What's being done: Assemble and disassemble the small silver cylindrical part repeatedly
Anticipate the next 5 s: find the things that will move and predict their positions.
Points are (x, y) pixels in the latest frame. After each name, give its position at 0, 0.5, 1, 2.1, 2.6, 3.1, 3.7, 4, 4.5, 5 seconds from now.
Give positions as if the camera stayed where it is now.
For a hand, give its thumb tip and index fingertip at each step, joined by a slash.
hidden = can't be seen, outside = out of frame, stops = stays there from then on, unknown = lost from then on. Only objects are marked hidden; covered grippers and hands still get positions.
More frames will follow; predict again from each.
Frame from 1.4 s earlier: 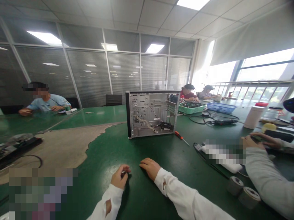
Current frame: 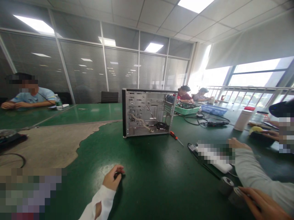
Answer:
small silver cylinder: (226, 186) (224, 186) hidden (133, 166) (134, 164) (134, 164) (132, 165) (124, 160) (121, 160) (126, 159)
left hand: (120, 174)/(123, 169) (121, 174)/(123, 169) (120, 174)/(123, 169) (122, 173)/(124, 163) (137, 166)/(134, 158) (135, 167)/(135, 161) (133, 167)/(136, 167) (127, 160)/(124, 156) (120, 156)/(114, 156) (123, 155)/(126, 157)
right hand: (245, 198)/(239, 192) (228, 187)/(222, 174) unknown

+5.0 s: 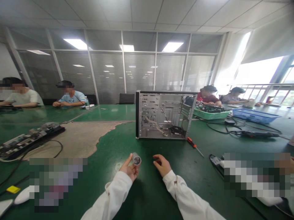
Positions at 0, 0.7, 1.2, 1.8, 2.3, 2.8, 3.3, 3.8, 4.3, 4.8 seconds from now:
small silver cylinder: (136, 159) (137, 156) (138, 157) (148, 169) (144, 165) (144, 167) (143, 166) (145, 159) (148, 156) (144, 163)
left hand: (133, 154)/(136, 158) (133, 152)/(137, 151) (139, 160)/(137, 152) (150, 179)/(155, 179) (143, 160)/(141, 154) (143, 157)/(145, 162) (141, 156)/(144, 162) (137, 154)/(142, 162) (135, 155)/(139, 158) (143, 161)/(142, 154)
right hand: (155, 162)/(153, 158) (156, 163)/(153, 158) (155, 163)/(153, 158) (155, 162)/(153, 158) (147, 170)/(145, 156) (149, 175)/(145, 155) (146, 178)/(144, 157) (151, 161)/(147, 156) (153, 156)/(150, 154) (149, 176)/(146, 153)

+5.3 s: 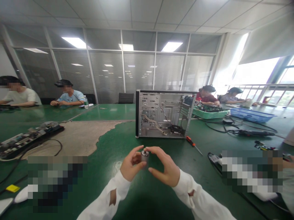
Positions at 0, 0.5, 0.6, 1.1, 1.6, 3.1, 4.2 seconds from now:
small silver cylinder: (145, 156) (139, 163) (140, 164) stops
left hand: (146, 164)/(143, 148) (142, 169)/(140, 160) (142, 169)/(140, 160) (119, 153)/(119, 154) (126, 155)/(125, 156) (139, 169)/(140, 161) (134, 171)/(139, 160)
right hand: (152, 170)/(147, 150) (145, 178)/(139, 160) (146, 177)/(140, 160) (161, 155)/(160, 152) (159, 159)/(156, 154) (150, 159)/(149, 158) (161, 152)/(159, 151)

